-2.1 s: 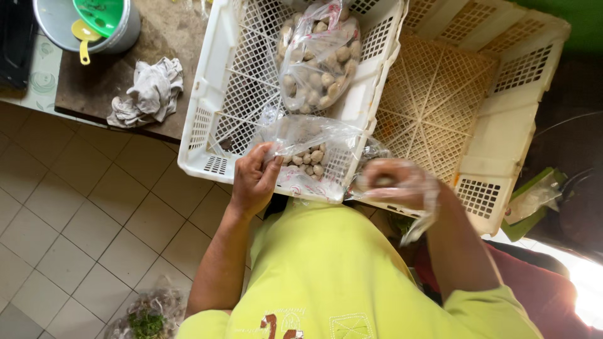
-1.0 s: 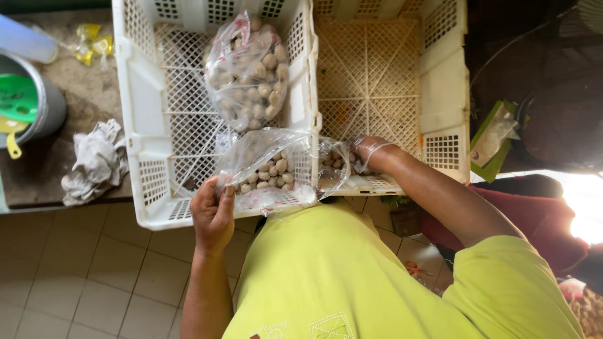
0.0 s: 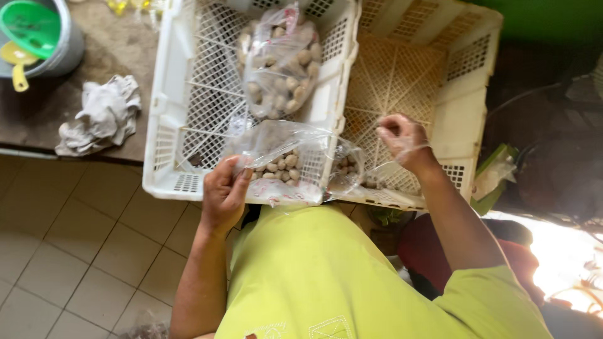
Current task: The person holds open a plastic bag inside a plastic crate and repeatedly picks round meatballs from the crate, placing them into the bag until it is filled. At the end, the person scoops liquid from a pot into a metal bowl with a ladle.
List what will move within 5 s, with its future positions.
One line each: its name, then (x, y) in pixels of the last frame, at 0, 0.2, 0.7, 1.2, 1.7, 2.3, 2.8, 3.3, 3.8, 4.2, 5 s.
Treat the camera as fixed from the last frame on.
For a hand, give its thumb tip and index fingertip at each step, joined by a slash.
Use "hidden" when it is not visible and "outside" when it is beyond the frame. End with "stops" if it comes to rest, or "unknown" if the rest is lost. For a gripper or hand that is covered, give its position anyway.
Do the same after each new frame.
open clear plastic bag of meatballs: (281, 160) (284, 156) (281, 158) (278, 152) (272, 157) (269, 156) (274, 153) (287, 155) (287, 158) (287, 155) (275, 158)
left hand: (249, 169)/(251, 164) (252, 166)/(253, 160) (247, 162)/(249, 157) (246, 161)/(250, 156) (258, 162)/(257, 155) (261, 162)/(258, 154) (263, 159)/(257, 150) (254, 167)/(251, 158) (250, 164)/(247, 157) stops
right hand: (378, 131)/(376, 127) (358, 156)/(355, 155) (370, 128)/(368, 125) (280, 182)/(268, 157) (412, 164)/(417, 159) (404, 166)/(410, 163) (399, 167)/(404, 163) (382, 167)/(373, 150) (341, 167)/(336, 166) (346, 161)/(344, 171) (312, 167)/(310, 155)

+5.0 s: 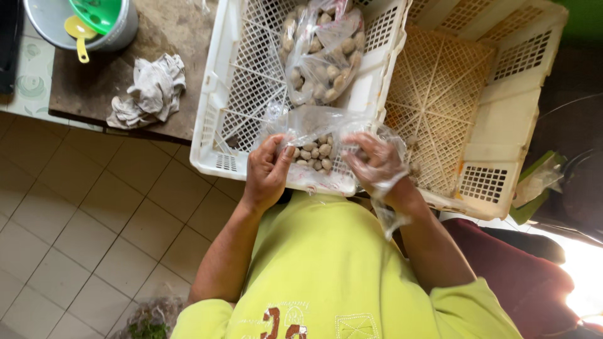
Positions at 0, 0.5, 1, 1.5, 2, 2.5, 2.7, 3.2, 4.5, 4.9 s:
left hand: (293, 147)/(292, 142) (290, 151)/(294, 145) (276, 158)/(276, 152) (270, 156)/(270, 151) (261, 158)/(257, 150) (270, 159)/(268, 151) (275, 159)/(272, 154) (285, 163)/(284, 156) (284, 161)/(282, 154) (274, 160)/(270, 156)
right hand: (351, 158)/(349, 146) (366, 174)/(362, 154) (407, 135)/(398, 127) (421, 132)/(418, 142) (357, 175)/(345, 155) (388, 171)/(379, 160) (412, 168)/(401, 150) (435, 167)/(430, 160) (438, 175)/(438, 151) (427, 166)/(422, 151)

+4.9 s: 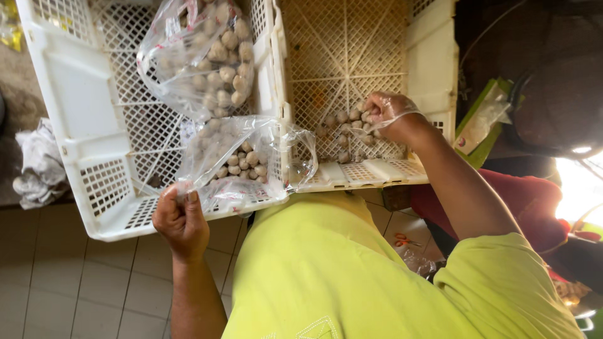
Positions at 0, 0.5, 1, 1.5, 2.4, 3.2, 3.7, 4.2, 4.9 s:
open clear plastic bag of meatballs: (236, 158) (236, 162) (235, 162) (235, 161) (235, 161) (233, 158) (233, 159) (231, 157) (213, 151)
left hand: (192, 191)/(187, 187) (183, 197)/(177, 193) (186, 192)/(180, 188) (194, 192)/(185, 188) (195, 193)/(184, 188) (196, 191)/(184, 186) (198, 190)/(187, 186) (204, 182)/(194, 179) (213, 174)/(201, 165)
right hand: (372, 132)/(364, 118) (364, 163)/(340, 157) (351, 161)/(340, 161) (375, 148)/(373, 142) (337, 163)/(327, 156) (364, 160)/(348, 160) (367, 166)/(357, 157) (353, 141)/(352, 140) (261, 66)/(256, 59)

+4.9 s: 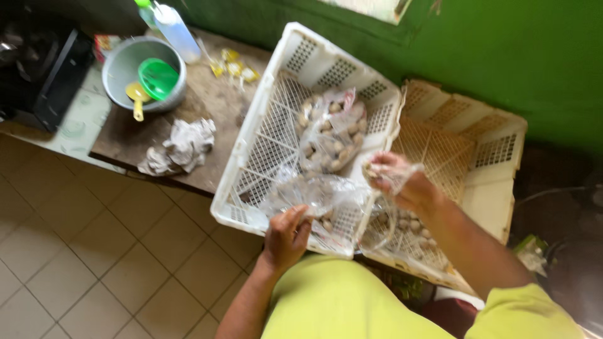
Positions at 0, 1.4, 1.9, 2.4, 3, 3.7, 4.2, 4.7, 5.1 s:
open clear plastic bag of meatballs: (320, 202) (323, 216) (323, 214) (328, 212) (324, 210) (315, 202) (324, 205) (336, 209) (327, 212)
left hand: (310, 219)/(307, 209) (290, 226)/(281, 222) (292, 223)/(285, 220) (298, 219)/(292, 214) (315, 222)/(313, 210) (320, 213)/(313, 213) (316, 219)/(314, 213) (309, 217)/(306, 215) (295, 204)/(299, 205)
right hand: (378, 162)/(376, 157) (416, 268)/(404, 257) (389, 261)/(373, 247) (388, 255)/(388, 253) (400, 250)/(397, 249) (400, 27)/(410, 6) (458, 223)/(465, 221) (442, 262)/(450, 255) (437, 216)/(430, 208)

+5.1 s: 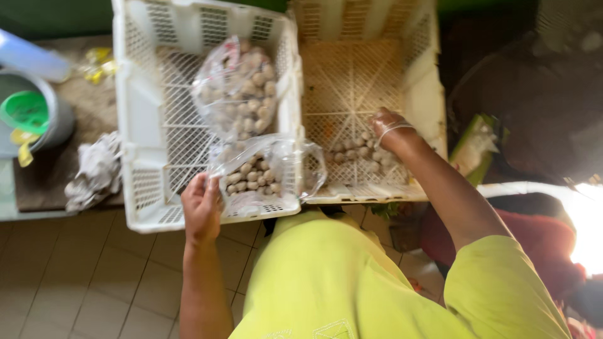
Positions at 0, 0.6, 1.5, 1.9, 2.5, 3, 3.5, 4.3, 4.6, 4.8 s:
right hand: (378, 131)/(370, 125) (338, 166)/(327, 157) (395, 165)/(395, 149) (383, 142)/(383, 139) (328, 150)/(318, 134) (364, 139)/(360, 132) (336, 168)/(322, 155) (373, 135)/(371, 133) (324, 180)/(314, 166) (316, 160)/(307, 146)

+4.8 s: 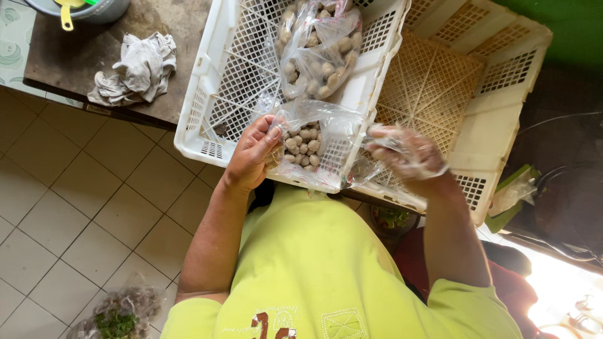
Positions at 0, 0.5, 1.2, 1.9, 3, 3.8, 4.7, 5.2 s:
right hand: (382, 152)/(378, 135) (407, 148)/(405, 143) (411, 127)/(408, 121) (379, 184)/(376, 174) (397, 160)/(396, 155) (416, 141)/(419, 134) (372, 166)/(366, 149) (411, 177)/(413, 171)

